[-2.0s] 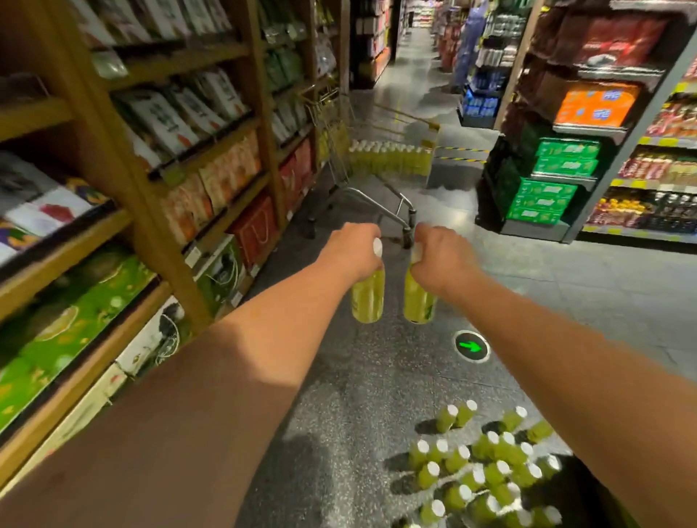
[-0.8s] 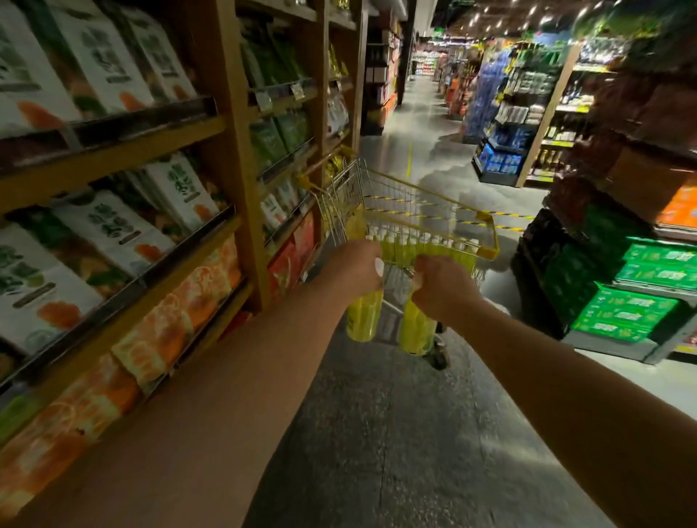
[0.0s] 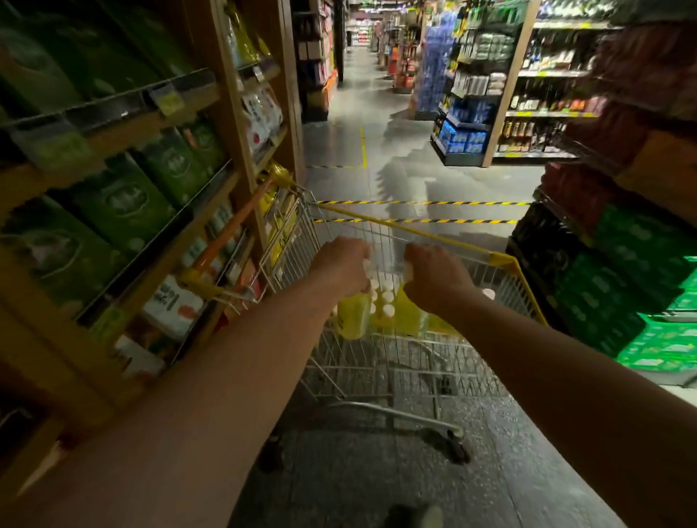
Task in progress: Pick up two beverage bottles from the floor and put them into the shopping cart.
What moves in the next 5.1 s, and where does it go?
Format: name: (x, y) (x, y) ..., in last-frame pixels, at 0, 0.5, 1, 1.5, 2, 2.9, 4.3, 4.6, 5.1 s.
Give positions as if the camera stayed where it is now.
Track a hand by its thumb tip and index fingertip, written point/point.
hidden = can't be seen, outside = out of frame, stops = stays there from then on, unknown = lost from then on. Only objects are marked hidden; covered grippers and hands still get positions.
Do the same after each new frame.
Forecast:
yellow-green drink bottle with white cap: (354, 309) (347, 276) (337, 303) (337, 309) (338, 315) hidden hidden hidden hidden
yellow-green drink bottle with white cap: (411, 308) (370, 270) (352, 309) (348, 321) (350, 309) hidden hidden hidden hidden
left hand: (372, 289)/(367, 257) (351, 266)/(350, 257) (341, 305)/(342, 303) (340, 325)/(339, 320) (332, 303)/(335, 297) (214, 305)/(201, 307) unknown
right hand: (415, 281)/(410, 261) (370, 261)/(367, 251) (355, 312)/(356, 303) (351, 324)/(350, 316) (354, 297)/(351, 291) (247, 289)/(241, 280) unknown

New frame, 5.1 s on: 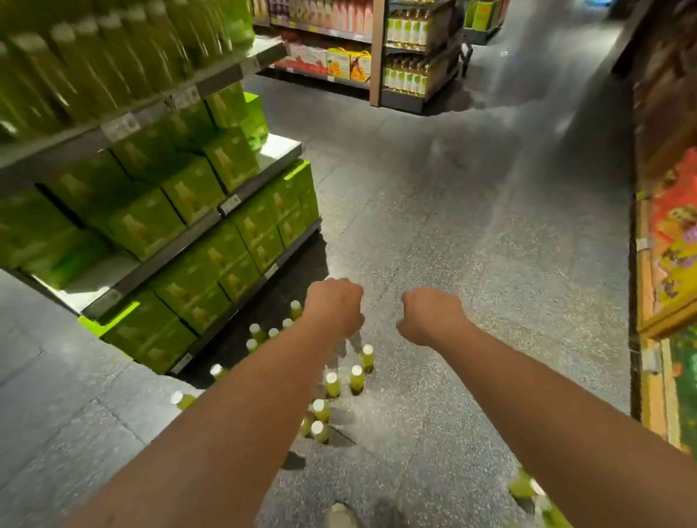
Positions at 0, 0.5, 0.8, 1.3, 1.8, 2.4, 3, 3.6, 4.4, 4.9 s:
yellow-green drink bottle with white cap: hidden (337, 318) (337, 318) (337, 318) (338, 319) (332, 288) (321, 226) (464, 380) hidden hidden
yellow-green drink bottle with white cap: hidden (342, 300) (342, 300) (342, 300) (340, 303) (326, 255) (310, 193) (382, 337) hidden hidden
left hand: (360, 306)/(353, 296) (350, 212)/(343, 211) (342, 220)/(336, 221) (330, 275)/(326, 275) (333, 311)/(330, 308) (321, 270)/(320, 269) (306, 216)/(294, 219) (432, 378)/(395, 395) unknown
right hand: (405, 313)/(407, 305) (380, 204)/(378, 199) (365, 205)/(363, 203) (342, 250)/(338, 252) (342, 296)/(333, 301) (328, 249)/(323, 253) (297, 186)/(288, 196) (382, 335)/(343, 359) unknown

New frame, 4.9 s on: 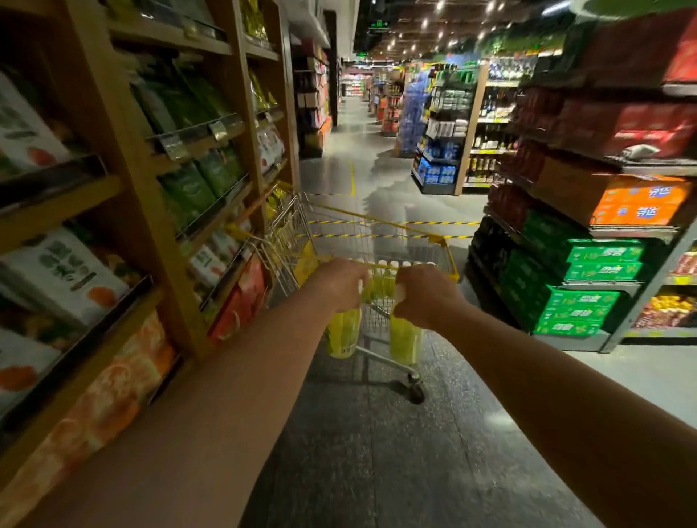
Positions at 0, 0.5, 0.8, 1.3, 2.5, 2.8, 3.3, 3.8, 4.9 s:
yellow-green drink bottle with white cap: (345, 327) (347, 219) (345, 217) (343, 250) hidden hidden (353, 252) hidden hidden
yellow-green drink bottle with white cap: (406, 332) (374, 234) (364, 234) (358, 266) (357, 294) (360, 293) (360, 293) hidden hidden
left hand: (357, 297)/(366, 282) (350, 211)/(354, 202) (348, 219)/(350, 213) (345, 257)/(348, 254) (343, 280)/(347, 278) (345, 274)/(348, 270) (329, 232)/(328, 233) (285, 233)/(274, 234) unknown
right hand: (401, 305)/(397, 281) (368, 217)/(368, 206) (362, 214)/(361, 208) (358, 253)/(356, 250) (363, 294)/(357, 283) (358, 277)/(356, 271) (347, 234)/(344, 234) (295, 224)/(294, 223) unknown

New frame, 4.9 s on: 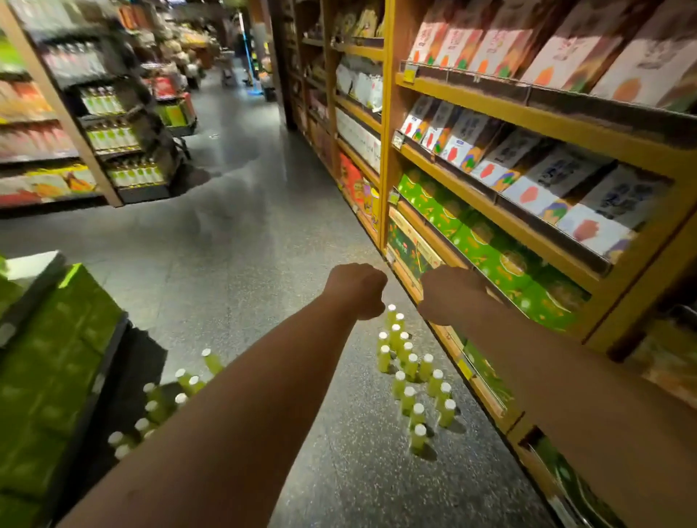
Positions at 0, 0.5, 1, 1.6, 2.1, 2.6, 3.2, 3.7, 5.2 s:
yellow-green drink bottle with white cap: hidden hidden hidden hidden hidden hidden hidden (112, 287) outside
yellow-green drink bottle with white cap: hidden hidden (214, 367) (214, 367) (214, 367) (214, 370) (186, 337) (126, 266) outside
left hand: (378, 298)/(378, 285) (257, 271)/(255, 264) (204, 247)/(200, 244) (165, 258)/(159, 261) (162, 313)/(159, 316) (185, 368)/(177, 365) (155, 343)/(155, 345) (103, 266)/(93, 266) outside
right hand: (423, 295)/(427, 284) (285, 262)/(288, 258) (230, 238)/(230, 237) (179, 251)/(176, 251) (172, 297)/(170, 298) (202, 356)/(193, 358) (178, 324)/(173, 326) (106, 247)/(96, 254) outside

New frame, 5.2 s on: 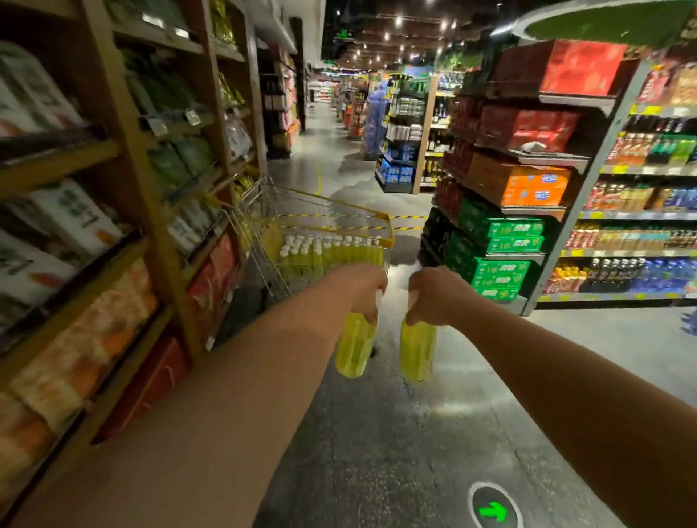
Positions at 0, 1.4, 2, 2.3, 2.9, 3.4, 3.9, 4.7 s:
yellow-green drink bottle with white cap: (356, 340) (319, 211) (330, 244) (331, 254) (329, 260) (328, 258) (328, 258) hidden
yellow-green drink bottle with white cap: (417, 344) (340, 210) (342, 243) (338, 252) (336, 258) (337, 257) (337, 257) hidden
left hand: (377, 319)/(381, 288) (326, 198)/(326, 191) (331, 235)/(332, 232) (329, 244)/(330, 240) (327, 250)/(329, 246) (325, 237)/(325, 233) (297, 189)/(294, 185) (246, 211)/(234, 211)
right hand: (405, 322)/(408, 295) (338, 195)/(338, 192) (343, 234)/(340, 233) (340, 243)/(337, 241) (335, 250)/(334, 246) (336, 235)/(336, 231) (309, 189)/(307, 188) (253, 203)/(248, 204)

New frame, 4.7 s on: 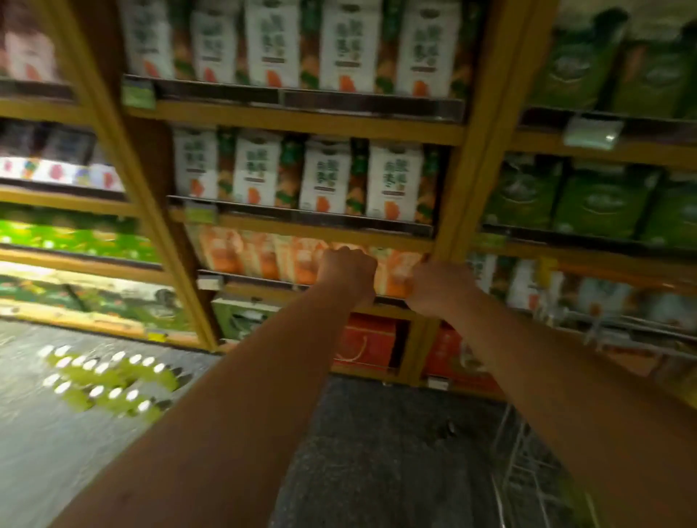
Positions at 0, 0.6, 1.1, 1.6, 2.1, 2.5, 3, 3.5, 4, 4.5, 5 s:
left hand: (367, 285)/(367, 271) outside outside outside outside outside outside outside outside unknown
right hand: (411, 294)/(417, 290) (13, 319)/(28, 309) outside outside outside outside outside outside outside unknown

